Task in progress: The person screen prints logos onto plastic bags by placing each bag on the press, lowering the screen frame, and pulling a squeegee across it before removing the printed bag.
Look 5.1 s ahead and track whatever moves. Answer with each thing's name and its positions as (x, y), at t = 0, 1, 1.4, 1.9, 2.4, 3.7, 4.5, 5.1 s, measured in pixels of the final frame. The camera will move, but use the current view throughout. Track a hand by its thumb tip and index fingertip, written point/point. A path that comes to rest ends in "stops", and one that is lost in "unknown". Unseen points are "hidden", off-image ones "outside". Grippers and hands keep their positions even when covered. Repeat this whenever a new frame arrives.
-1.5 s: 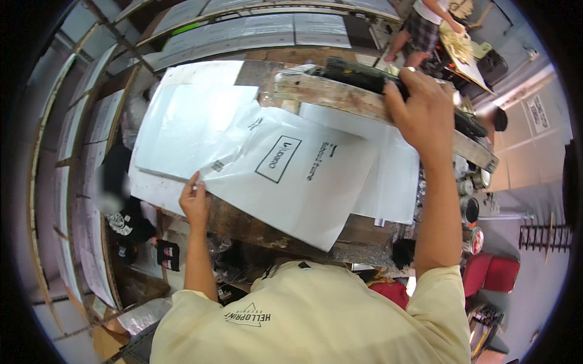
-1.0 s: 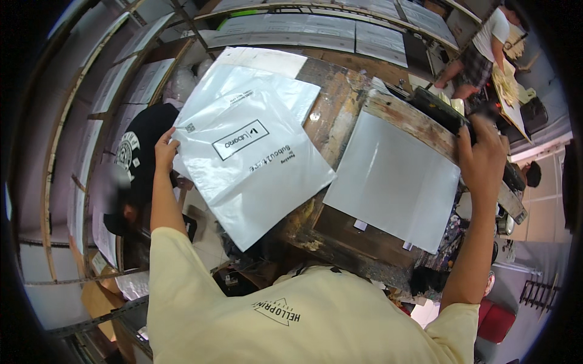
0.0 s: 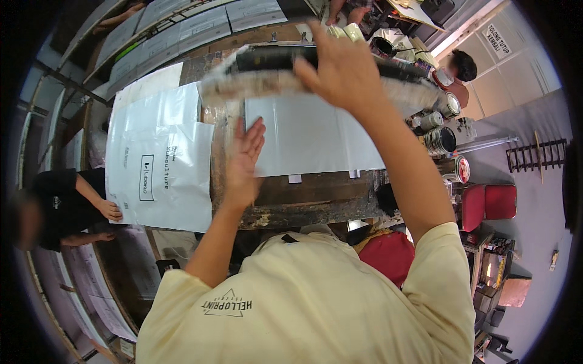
wooden screen printing frame: (319, 68) (306, 120) (303, 114) (308, 101) (313, 63) (311, 45) (295, 52) (310, 104)
black squeegee: (332, 62) (304, 85) (303, 73) (323, 147) (337, 56) (336, 31) (323, 38) (327, 146)
white plastic bag: (314, 136) (314, 136) (314, 136) (314, 136) (314, 136) (311, 117) (179, 166) (136, 147)
left hand: (261, 166)/(241, 124) (228, 191)/(254, 189) (225, 192)/(249, 191) (221, 175)/(259, 168) (295, 185)/(267, 161) (267, 150)/(261, 138) (118, 187)/(105, 178) (215, 172)/(254, 169)
right hand: (296, 60)/(316, 26) (292, 93)/(292, 82) (289, 78)/(294, 72) (309, 155)/(317, 140) (308, 60)/(322, 49) (307, 32)/(327, 31) (311, 37)/(322, 25) (312, 153)/(315, 141)

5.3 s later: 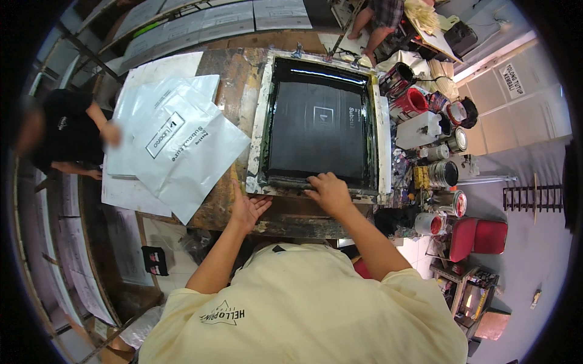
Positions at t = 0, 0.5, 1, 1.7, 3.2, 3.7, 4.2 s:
wooden screen printing frame: (321, 126) (318, 133) (316, 130) (341, 107) (340, 66) (327, 71) (320, 124)
black squeegee: (322, 186) (319, 119) (323, 88) (351, 127) (367, 53) (356, 67) (328, 176)
white plastic bag: (318, 152) (318, 152) (318, 152) (318, 152) (262, 142) (172, 140) (182, 123)
left hand: (231, 179)/(262, 186) (230, 188)/(255, 194) (228, 190)/(240, 197) (205, 151)/(256, 140) (179, 163)/(174, 149) (109, 149)/(102, 146) (232, 180)/(263, 186)
right hand: (306, 193)/(310, 180) (307, 127)/(308, 112) (308, 90)/(313, 84) (329, 129)/(343, 118) (353, 54)/(368, 52) (340, 72)/(352, 52) (319, 181)/(321, 169)

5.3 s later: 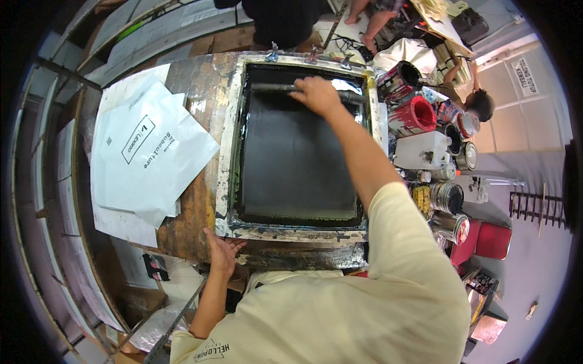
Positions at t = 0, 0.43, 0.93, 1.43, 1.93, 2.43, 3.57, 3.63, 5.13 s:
wooden screen printing frame: (301, 147) (304, 153) (306, 146) (307, 107) (301, 99) (291, 119) (295, 149) (297, 147) (293, 164)
black squeegee: (307, 92) (306, 214) (338, 134) (345, 77) (348, 69) (344, 98) (302, 218) (302, 219) (316, 177)
white plastic bag: (303, 164) (303, 164) (303, 164) (303, 164) (314, 158) (249, 168) (154, 153) stops
left hand: (203, 229)/(220, 225) (194, 225)/(231, 219) (268, 222)/(242, 195) (275, 233)/(245, 206) (262, 196)/(256, 181) (160, 193)/(152, 177) (206, 217)/(242, 216) (209, 215)/(242, 216) (196, 229)/(224, 194)
right hand: (291, 95)/(297, 87) (286, 216)/(296, 200) (299, 137)/(330, 120) (296, 73)/(333, 55) (309, 69)/(341, 46) (306, 97)/(342, 81) (293, 227)/(297, 215) (291, 229)/(293, 215) (294, 193)/(314, 177)

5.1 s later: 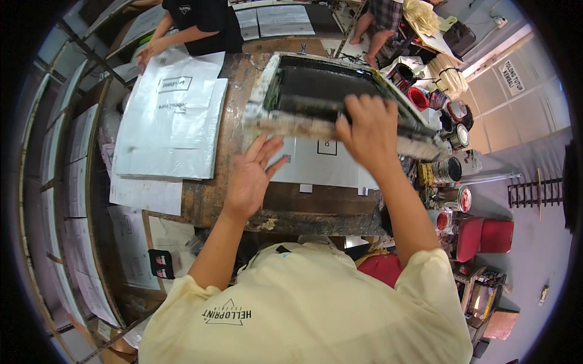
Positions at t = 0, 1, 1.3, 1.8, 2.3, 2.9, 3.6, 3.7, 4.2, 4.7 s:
wooden screen printing frame: (335, 102) (334, 57) (344, 59) (334, 67) (326, 62) (346, 65) (340, 88) (330, 108) (320, 132) (320, 133)
black squeegee: (351, 111) (362, 44) (369, 51) (364, 62) (355, 51) (364, 61) (356, 93) (344, 128) (324, 170) (325, 81)
white plastic bag: (326, 159) (326, 159) (335, 133) (260, 149) (185, 156) (185, 141) stops
left hand: (248, 159)/(270, 141) (303, 189)/(280, 169) (296, 147)/(292, 133) (174, 161)/(169, 143) (135, 120)/(127, 109) (369, 131)/(371, 143) (199, 141)/(258, 116) (200, 148)/(259, 150) (237, 183)/(264, 194) (235, 192)/(250, 199)
right hand: (336, 123)/(349, 112) (349, 44)/(362, 40) (350, 51)/(365, 50) (349, 62)/(362, 57) (350, 55)/(364, 47) (346, 61)/(359, 44) (336, 97)/(354, 65) (331, 135)/(339, 110) (311, 180)/(310, 164) (312, 83)/(317, 80)

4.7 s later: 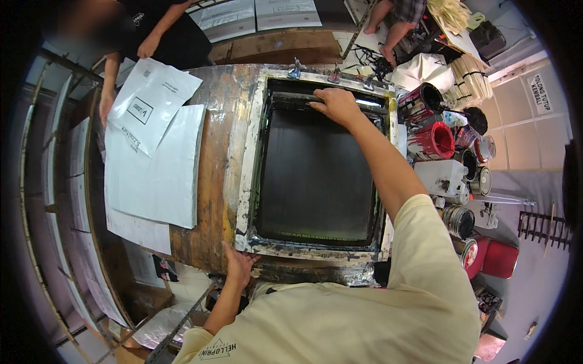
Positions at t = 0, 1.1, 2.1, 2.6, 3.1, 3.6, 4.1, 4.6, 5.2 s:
wooden screen printing frame: (319, 166) (326, 184) (331, 156) (340, 189) (321, 167) (320, 165) (321, 179) (323, 198) (312, 154)
black squeegee: (328, 103) (365, 171) (382, 151) (364, 193) (318, 230) (329, 110) (325, 221) (353, 202) (368, 117)
white plastic bag: (318, 198) (318, 198) (248, 191) (176, 167) stops
left hand: (220, 240)/(240, 236) (291, 249)/(265, 220) (156, 200)/(151, 185) (206, 220)/(219, 182) (227, 226)/(256, 227) (224, 236)/(250, 232) (211, 241)/(249, 232) (290, 248)/(264, 216) (288, 241)/(269, 220)
right hand: (310, 107)/(318, 100) (322, 177)/(357, 156) (340, 155)/(376, 145) (327, 199)/(359, 153) (302, 238)/(305, 224) (309, 115)/(317, 107) (303, 218)/(317, 208) (309, 204)/(339, 184) (310, 122)/(367, 117)

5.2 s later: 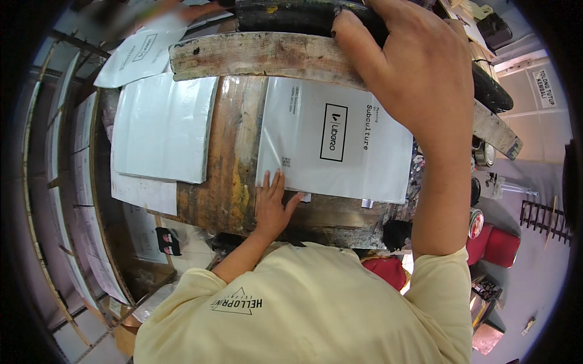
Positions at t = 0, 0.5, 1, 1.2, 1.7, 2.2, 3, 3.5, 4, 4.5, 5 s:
wooden screen printing frame: (342, 53) (354, 69) (333, 94) (367, 103) (332, 125) (331, 127) (332, 133) (344, 110) (350, 36) (351, 71) (369, 91)
black squeegee: (383, 25) (392, 62) (370, 93) (390, 104) (327, 195) (338, 95) (334, 191) (375, 103) (390, 17) (391, 59) (406, 90)
white plastic bag: (335, 141) (324, 136) (197, 132) (187, 131) (187, 131) (187, 131) (187, 131) (187, 131) (187, 131) (187, 131) hidden
white plastic bag: hidden hidden (305, 185) (305, 185) (305, 185) (305, 185) (305, 185) (305, 185) (339, 133) (236, 137) (191, 110)
left hand: (299, 196)/(281, 174) (236, 159)/(234, 143) (126, 141)/(120, 131) (179, 123)/(176, 109) (231, 182)/(265, 189) (231, 190)/(258, 195) (220, 190)/(258, 193) (298, 205)/(273, 174) (290, 163)/(284, 152) (159, 147)/(153, 132) (261, 167)/(257, 143)
right hand: (343, 20)/(381, 33) (350, 58)/(379, 57) (343, 95)/(369, 80) (356, 107)/(385, 73) (309, 203)/(316, 190) (319, 100)/(324, 88) (313, 193)/(326, 181) (337, 101)/(365, 86) (353, 16)/(384, 19) (360, 59)/(385, 54) (355, 72)/(382, 63)

